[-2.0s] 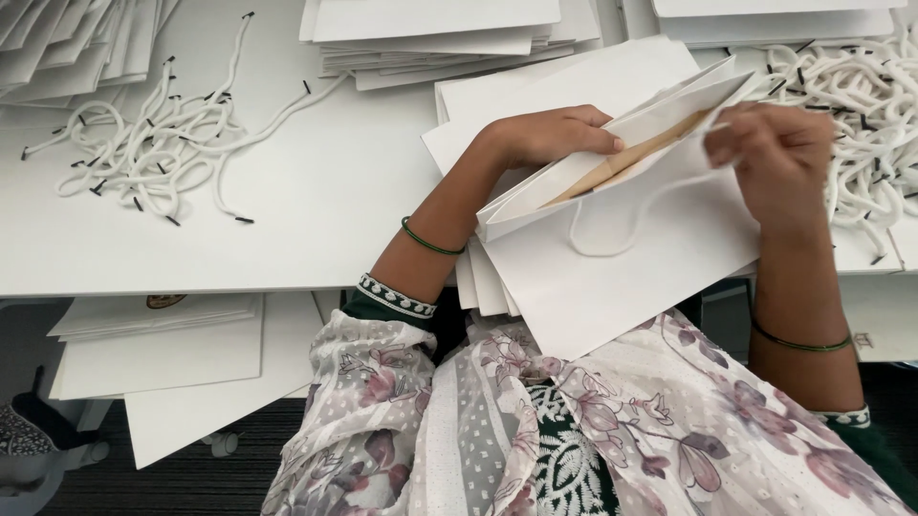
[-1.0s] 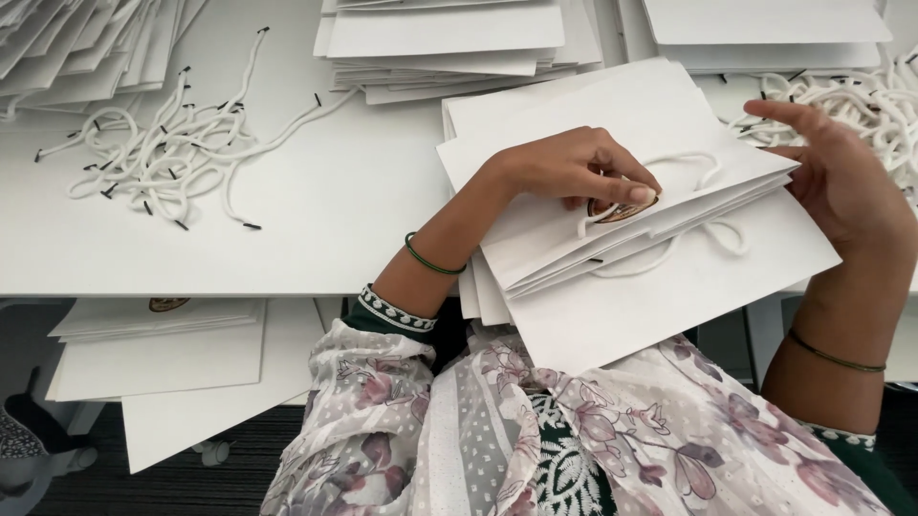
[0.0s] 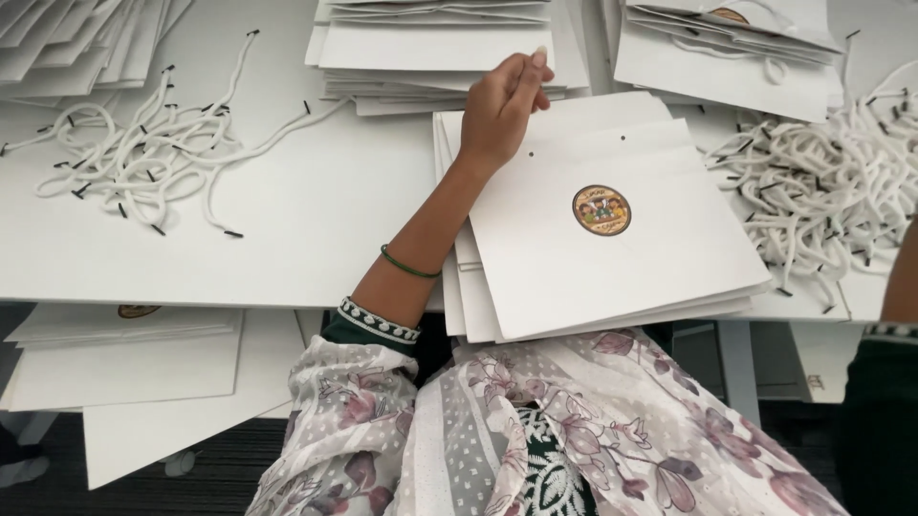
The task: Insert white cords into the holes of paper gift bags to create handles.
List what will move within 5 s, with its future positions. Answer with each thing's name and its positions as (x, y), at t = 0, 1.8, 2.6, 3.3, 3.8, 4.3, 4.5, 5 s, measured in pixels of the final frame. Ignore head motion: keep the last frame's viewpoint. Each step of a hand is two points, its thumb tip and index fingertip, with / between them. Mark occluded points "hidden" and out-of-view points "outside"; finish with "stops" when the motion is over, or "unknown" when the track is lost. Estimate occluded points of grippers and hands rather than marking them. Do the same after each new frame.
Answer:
white paper gift bag with round logo: (610, 222) (610, 222) (610, 222) (629, 227) (697, 251) (699, 237) (687, 234) (678, 230)
white cord with black tips: hidden (883, 115) (621, 220) (628, 204) (621, 227) (601, 148) (592, 113) (577, 143)
left hand: (540, 56)/(551, 86) (540, 121)/(530, 121) (541, 158)/(531, 138) (540, 200)/(528, 146) (524, 214)/(549, 205) (529, 249)/(556, 230) (532, 254)/(559, 237) (539, 253)/(559, 236)
right hand: (782, 112)/(796, 44) (892, 75)/(891, 72) (635, 240)/(623, 221) (567, 288)/(574, 278) (745, 180)/(734, 163) unknown

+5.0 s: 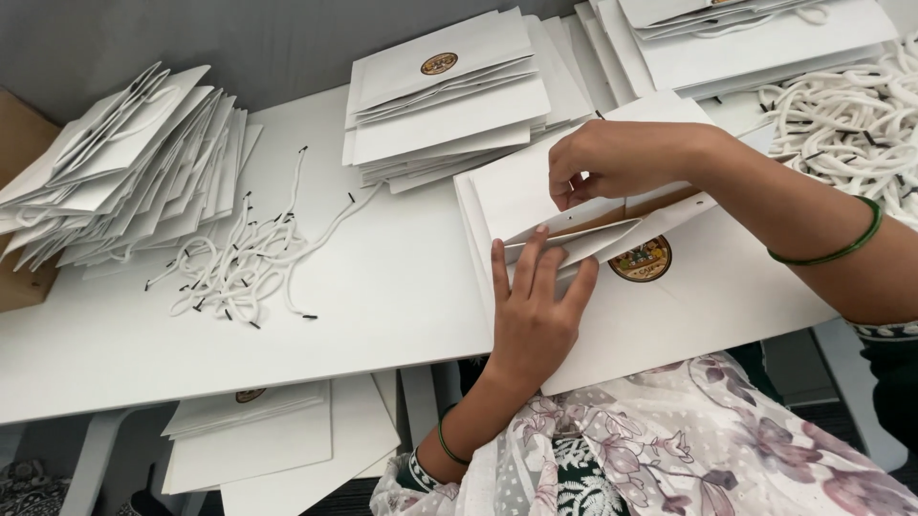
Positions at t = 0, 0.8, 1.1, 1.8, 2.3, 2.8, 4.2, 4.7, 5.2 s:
white paper gift bag with round logo: (653, 251) (641, 248) (642, 248) (636, 248) (636, 249) (635, 247) (640, 230) (635, 234) (632, 230)
white cord with black tips: (585, 175) (569, 157) (569, 155) (576, 141) (573, 157) (589, 177) (598, 199) (606, 199) (602, 187)
left hand: (573, 282)/(588, 262) (570, 279)/(583, 259) (570, 280)/(579, 263) (581, 279)/(562, 237) (581, 277)/(564, 240) (580, 278)/(569, 254) (614, 293)/(618, 269) (609, 297)/(659, 232) (615, 294)/(654, 247)
right hand: (573, 203)/(571, 206) (582, 221)/(568, 223) (579, 222)/(565, 220) (579, 228)/(584, 219) (566, 202)/(546, 196) (600, 140)/(583, 163) (659, 188)/(661, 140) (663, 173)/(657, 167) (656, 170)/(648, 153)

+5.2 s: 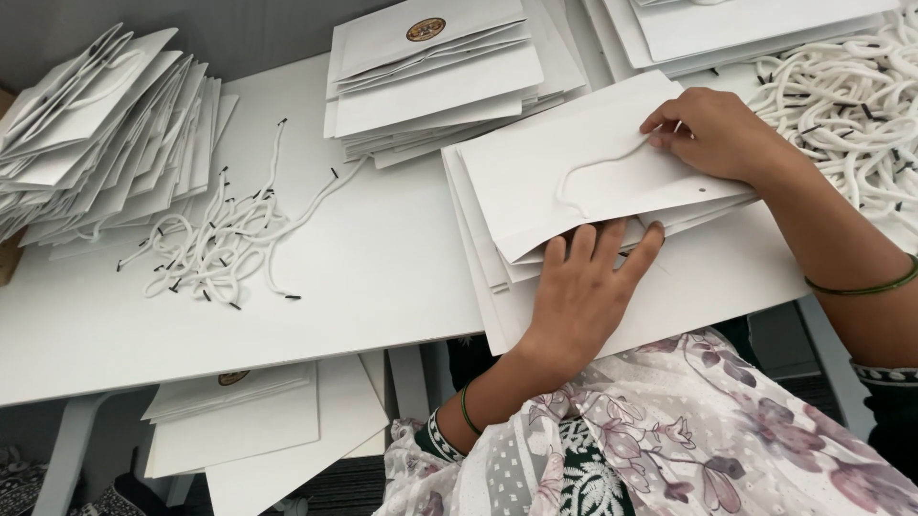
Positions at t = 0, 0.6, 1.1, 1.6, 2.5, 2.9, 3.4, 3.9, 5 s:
white paper gift bag with round logo: (631, 205) (628, 205) (634, 204) (634, 206) (636, 203) (635, 205) (636, 203) (636, 204) (634, 228)
white cord with black tips: (600, 162) (601, 175) (599, 168) (605, 181) (606, 177) (607, 178) (621, 176) (738, 147) hidden
left hand: (612, 271)/(654, 223) (609, 272)/(653, 226) (608, 272)/(653, 226) (600, 270)/(649, 223) (603, 268)/(648, 224) (603, 266)/(648, 223) (605, 266)/(649, 223) (605, 268)/(652, 219) (539, 225)/(552, 206)
right hand: (655, 143)/(648, 126) (677, 142)/(663, 130) (684, 145)/(669, 123) (715, 150)/(705, 136) (720, 161)/(703, 158) (721, 186)/(699, 178) (713, 183)/(694, 166) (763, 120)/(777, 104) (663, 185)/(655, 168)

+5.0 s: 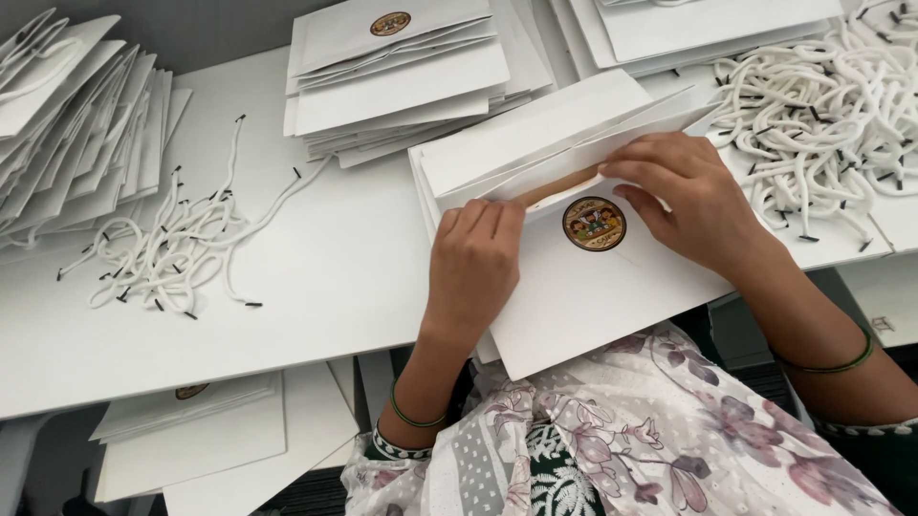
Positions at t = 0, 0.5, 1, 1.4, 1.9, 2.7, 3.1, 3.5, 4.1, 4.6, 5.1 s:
white cord with black tips: hidden (826, 142) (829, 20) (627, 197) (636, 223) (592, 275) (562, 225) (552, 224) (545, 226) (548, 221) (554, 216)
left hand: (503, 227)/(516, 208) (494, 212)/(492, 184) (493, 215)/(490, 182) (494, 211)/(491, 179) (502, 215)/(500, 181) (515, 222)/(519, 196) (526, 228)/(528, 212) (529, 232)/(531, 210) (542, 249)/(537, 210) (540, 213)/(549, 214) (525, 186)/(524, 161)
right hand: (622, 186)/(614, 170) (815, 164)/(826, 128) outside/(843, 9) (659, 185)/(620, 147) (607, 196)/(595, 185) (553, 222)/(543, 210) (552, 212)/(555, 210) (552, 219)/(554, 221) (554, 218)/(568, 214) (541, 233)/(566, 223) (538, 229)/(566, 212)

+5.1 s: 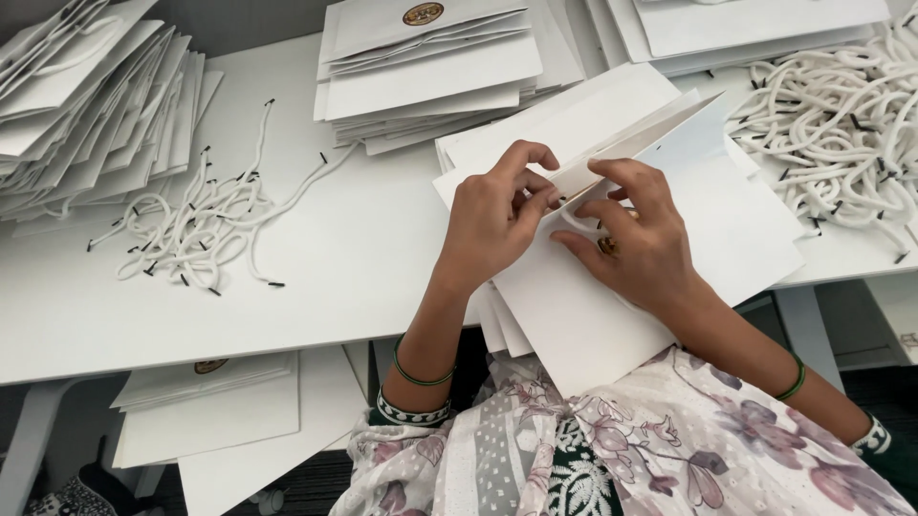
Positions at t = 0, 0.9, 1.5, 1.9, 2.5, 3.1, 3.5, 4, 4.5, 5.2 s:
white paper gift bag with round logo: (627, 236) (639, 245) (639, 254) (637, 251) (629, 250) stops
white cord with black tips: (577, 218) (695, 177) (673, 223) (648, 222) (641, 231) (638, 230) (639, 229) (638, 230) (638, 226) (645, 143)
left hand: (549, 187)/(549, 162) (602, 268)/(568, 250) (572, 265)/(563, 252) (573, 262)/(580, 208) (571, 254)/(594, 216) (567, 252)/(595, 224) (567, 251)/(595, 224) (566, 254)/(591, 228) (571, 251)/(586, 231) (541, 218)/(522, 173)
right hand: (559, 230)/(588, 214) (917, 99)/(832, 148) (753, 121)/(739, 120) (686, 153)/(683, 146) (665, 164)/(677, 161) (678, 164)/(687, 153) (676, 173)/(694, 160) (676, 176)/(667, 160) (687, 161)/(703, 163) (795, 95)/(775, 102)

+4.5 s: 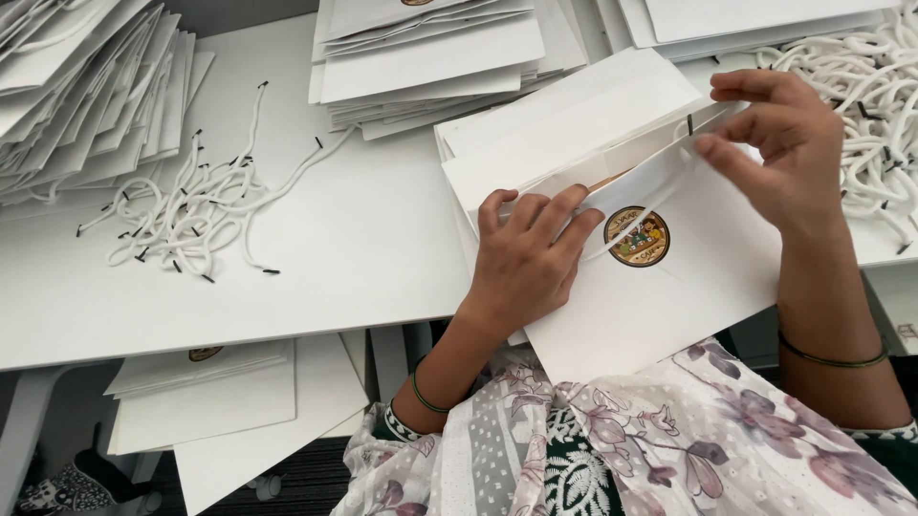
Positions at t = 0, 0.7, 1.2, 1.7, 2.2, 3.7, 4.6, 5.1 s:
white paper gift bag with round logo: (638, 235) (637, 229) (699, 153) outside outside outside stops
white paper gift bag with round logo: hidden hidden hidden (631, 187) (637, 199) (626, 215) (614, 218) (614, 219)
white cord with black tips: (645, 212) (654, 127) (685, 148) (718, 23) outside hidden hidden hidden
left hand: (577, 237)/(593, 216) (547, 203)/(529, 156) (509, 179)/(471, 139) (574, 243)/(536, 171) (541, 225)/(554, 205) (542, 239)/(542, 226) (535, 230)/(544, 227) (535, 220)/(545, 232)
right hand: (697, 145)/(713, 147) (811, 77)/(790, 85) (855, 79)/(840, 59) unknown

